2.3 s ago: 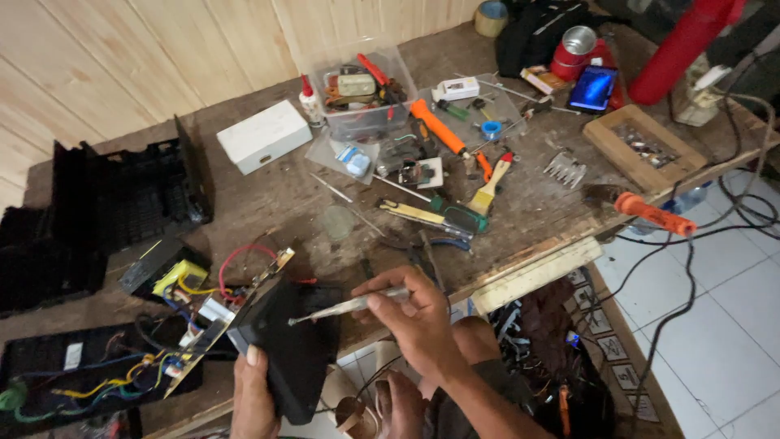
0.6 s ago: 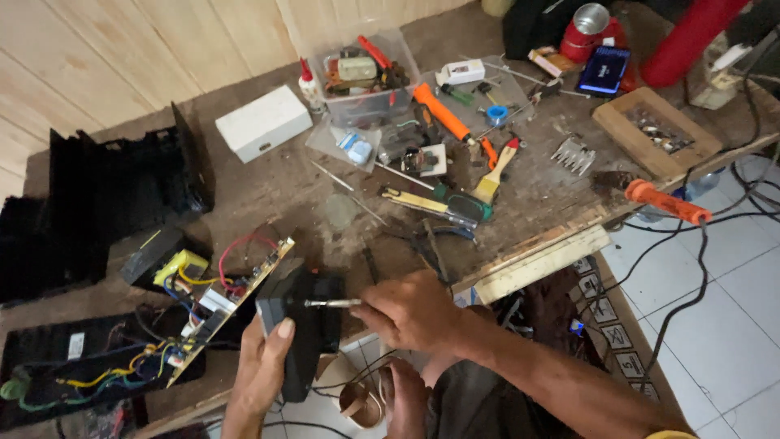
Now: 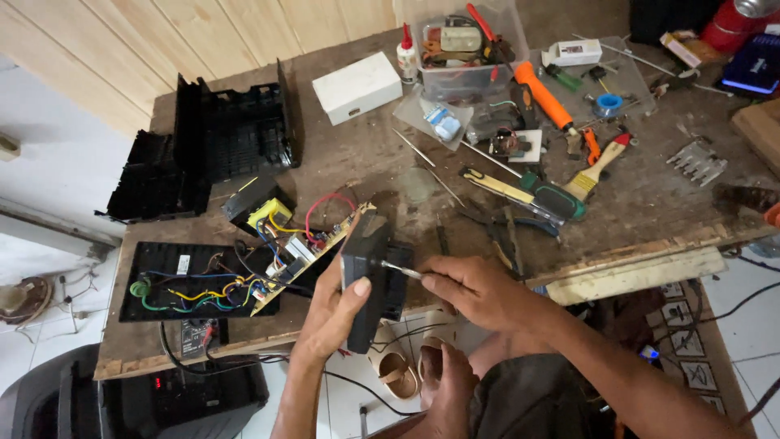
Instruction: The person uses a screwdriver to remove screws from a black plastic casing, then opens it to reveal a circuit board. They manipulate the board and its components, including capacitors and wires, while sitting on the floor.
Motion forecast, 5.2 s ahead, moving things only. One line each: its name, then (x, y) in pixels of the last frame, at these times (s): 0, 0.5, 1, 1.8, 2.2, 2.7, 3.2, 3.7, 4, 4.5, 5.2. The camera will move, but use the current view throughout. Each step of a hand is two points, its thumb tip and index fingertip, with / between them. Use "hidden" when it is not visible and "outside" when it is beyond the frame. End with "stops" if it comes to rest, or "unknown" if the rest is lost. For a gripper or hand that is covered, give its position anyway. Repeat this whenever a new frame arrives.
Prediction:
black plastic device with green circuit board and batteries: (356, 278) (355, 287) (353, 292) (336, 305) (345, 300) (338, 302) (337, 302) (337, 297) (339, 283) (346, 281) (334, 289)
black plastic back cover: (369, 280) (369, 289) (367, 294) (353, 305) (360, 299) (352, 300) (352, 300) (349, 295) (351, 281) (356, 280) (347, 288)
small clear-handled screwdriver: (412, 273) (406, 277) (406, 283) (441, 224) stops
long green-handled screwdriver: (530, 182) (530, 182) (530, 182) (521, 175) (530, 182) (497, 315) (491, 319) (499, 309) (503, 291) (508, 292) (490, 293)
small silver screw: (383, 263) (381, 271) (378, 275) (356, 282) (365, 288) (359, 278) (357, 279) (362, 276) (364, 263) (370, 269) (358, 269)
left hand: (368, 279)/(366, 225) (357, 284)/(357, 235) (360, 291)/(355, 240) (322, 300)/(346, 289) (330, 288)/(357, 273) (314, 286)/(340, 265) (315, 286)/(341, 265) (335, 284)/(355, 248) (343, 267)/(342, 239) (356, 275)/(348, 220) (337, 270)/(342, 235)
right hand: (424, 280)/(409, 288) (415, 275)/(411, 296) (415, 292)/(401, 287) (522, 200)/(524, 186) (542, 195)/(550, 183) (523, 329)/(510, 301) (516, 330)/(506, 304) (517, 314)/(498, 309) (512, 311)/(522, 287) (512, 311)/(512, 285) (503, 307)/(492, 269)

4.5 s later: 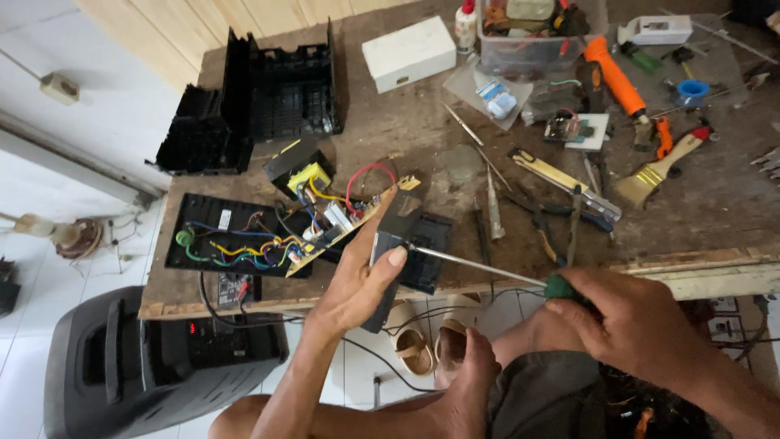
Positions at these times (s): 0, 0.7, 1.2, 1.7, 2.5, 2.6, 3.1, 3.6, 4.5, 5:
black plastic device with green circuit board and batteries: (386, 256) (370, 263) (378, 248) (335, 260) (375, 242) (378, 241) (377, 245) (381, 247) (386, 247) (374, 229)
black plastic back cover: (397, 256) (384, 263) (393, 252) (348, 261) (389, 242) (391, 240) (386, 245) (389, 247) (402, 239) (386, 230)
long green-handled screwdriver: (556, 287) (542, 286) (560, 314) (523, 331) (523, 336) (523, 330) (508, 333) (510, 334) (527, 316) (553, 283)
small silver screw: (411, 246) (396, 246) (403, 242) (353, 257) (395, 237) (397, 236) (390, 240) (393, 242) (390, 234) (388, 229)
left hand: (400, 251)/(392, 193) (377, 244)/(382, 209) (398, 250)/(396, 227) (338, 257)/(328, 237) (391, 245)/(367, 214) (393, 246)/(357, 194) (392, 249)/(366, 214) (393, 252)/(371, 208) (391, 274)/(427, 226) (383, 240)/(357, 197)
right hand: (554, 307)/(557, 279) (548, 302)/(540, 261) (583, 332)/(565, 283) (527, 346)/(522, 319) (543, 370)/(535, 333) (543, 362)/(536, 324) (526, 363)/(519, 332) (533, 366)/(522, 334) (534, 342)/(531, 306) (558, 305)/(554, 278)

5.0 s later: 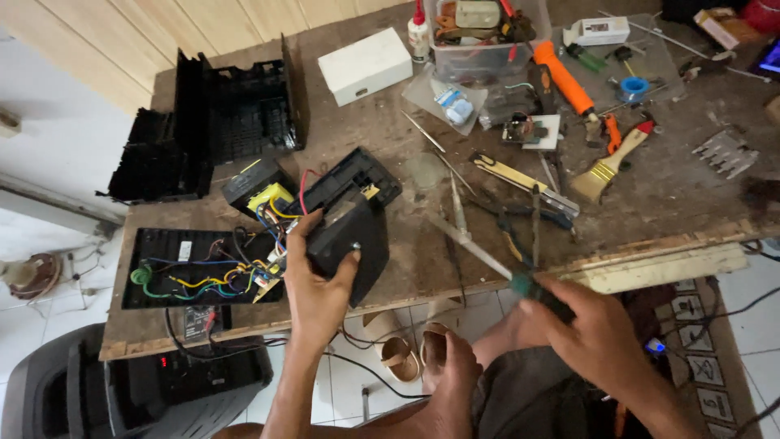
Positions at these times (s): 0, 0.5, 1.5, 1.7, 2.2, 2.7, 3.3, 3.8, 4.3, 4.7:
black plastic device with green circuit board and batteries: (341, 246) (338, 260) (354, 258) (359, 259) (357, 276) (357, 279) (358, 293) (344, 294) (346, 266) (353, 266)
black plastic back cover: (353, 246) (351, 259) (368, 261) (373, 261) (366, 272) (365, 274) (367, 288) (355, 290) (360, 266) (364, 265)
long green-handled screwdriver: (522, 284) (443, 191) (452, 177) stops
blue-handled long-nose pliers: (511, 215) (511, 215) (506, 203) (507, 186) (514, 182) (389, 269) (394, 268) (443, 245) (453, 202) (469, 210)
small silver screw: (356, 245) (351, 254) (374, 247) (378, 247) (353, 245) (356, 252) (361, 260) (355, 263) (364, 259) (379, 259)
left hand: (352, 257)/(321, 215) (349, 259)/(290, 219) (363, 263)/(337, 208) (360, 247)/(343, 205) (287, 254)/(348, 237) (298, 278)/(352, 245) (290, 262)/(363, 248) (292, 253)/(356, 254) (337, 272)/(324, 210) (356, 281)/(340, 214)
right hand: (528, 305)/(524, 277) (450, 231)/(460, 198) (487, 210)/(512, 203) (493, 190)/(515, 182) (494, 176)/(505, 176) (395, 290)/(408, 259) (398, 284)/(416, 252) (438, 257)/(450, 227) (438, 211)/(455, 191) (382, 263)/(383, 263)

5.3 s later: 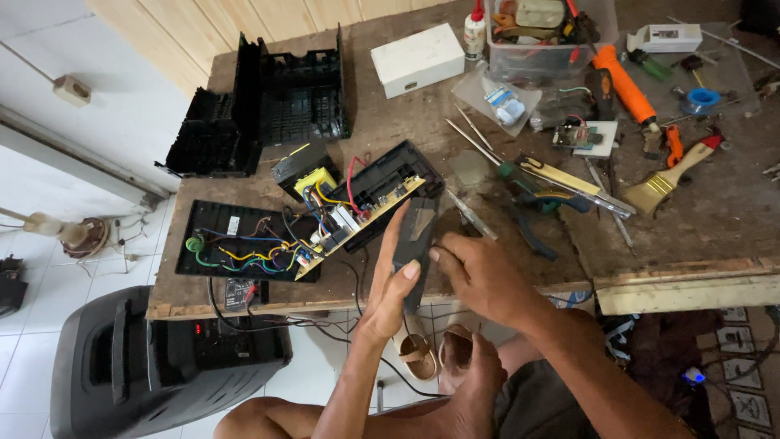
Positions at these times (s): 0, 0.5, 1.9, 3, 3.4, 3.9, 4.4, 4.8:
black plastic device with green circuit board and batteries: (411, 254) (408, 254) (396, 255) (396, 256) (396, 255) (391, 256) (399, 267) (388, 274)
black plastic back cover: (420, 254) (417, 255) (406, 256) (405, 257) (403, 256) (401, 258) (411, 265) (434, 257)
small silver screw: (433, 249) (431, 251) (420, 248) (420, 245) (426, 249) (476, 199) hidden hidden
left hand: (419, 268)/(407, 198) (414, 264)/(399, 199) (402, 264)/(392, 202) (396, 262)/(383, 202) (405, 263)/(389, 202) (390, 263)/(378, 206) (364, 245)/(414, 233) (346, 260)/(410, 237)
right hand: (436, 251)/(445, 268) (435, 250)/(443, 264) (425, 247)/(428, 262) (423, 246)/(419, 249) (426, 255)/(420, 244) (483, 206)/(484, 199) (423, 306)/(433, 242) (432, 309)/(445, 239)

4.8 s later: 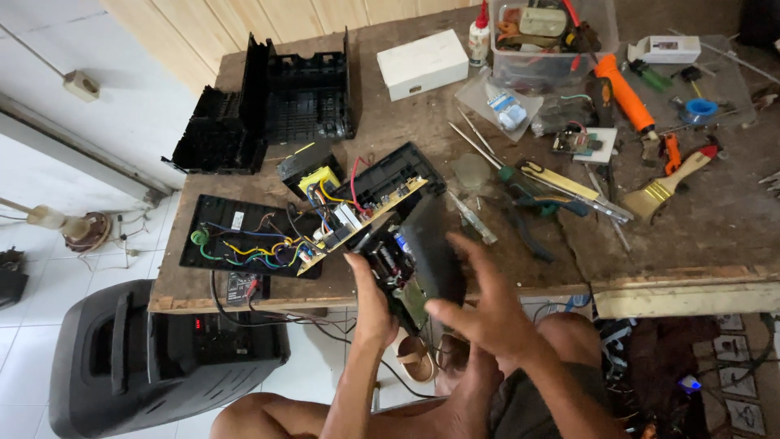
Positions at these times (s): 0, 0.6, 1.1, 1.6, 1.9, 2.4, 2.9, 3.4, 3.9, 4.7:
black plastic device with green circuit board and batteries: (390, 271) (397, 281) (402, 279) (408, 275) (406, 273) (408, 277) (410, 285) (400, 264) (408, 274) (414, 275)
black plastic back cover: (436, 251) (548, 171) (553, 184) stops
left hand: (349, 255)/(412, 235) (328, 256)/(405, 233) (334, 260)/(388, 234) (380, 274)/(403, 248) (400, 289)/(405, 251) (399, 296)/(401, 254) (398, 312)/(400, 257) (413, 291)/(406, 268) (429, 312)/(426, 286) (429, 306)/(413, 320)
right hand: (433, 304)/(447, 237) (539, 199)/(566, 170) (445, 332)/(429, 286) (443, 296)/(439, 273) (445, 287)/(437, 266) (443, 321)/(443, 276) (449, 321)/(438, 287) (437, 335)/(420, 286) (441, 304)/(455, 301) (444, 308)/(452, 298)

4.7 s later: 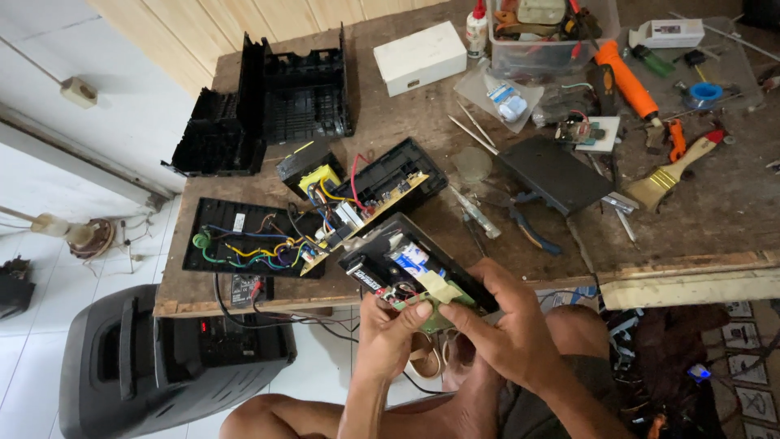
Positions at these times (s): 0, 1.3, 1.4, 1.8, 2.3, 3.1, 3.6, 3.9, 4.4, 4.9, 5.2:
black plastic device with green circuit board and batteries: (414, 273) (445, 291) (444, 291) (454, 287) (447, 290) (448, 292) (440, 289) (444, 288) (443, 295) stops
left hand: (431, 304)/(416, 319) (457, 320)/(444, 295) (453, 316)/(440, 294) (459, 317)/(445, 293) (442, 317)/(437, 299) (443, 318)/(433, 307) (431, 330)/(421, 317) (433, 333)/(423, 316) (444, 322)/(444, 298) (440, 325)/(428, 319) (441, 332)/(427, 322)
right hand: (446, 306)/(454, 295) (462, 276)/(454, 256) (461, 273)/(457, 256) (436, 272)/(459, 235) (439, 288)/(474, 207) (438, 299)/(445, 256) (444, 298)/(442, 273) (449, 298)/(448, 275) (444, 293)/(441, 258) (443, 297)/(442, 264) (443, 302)/(446, 267)

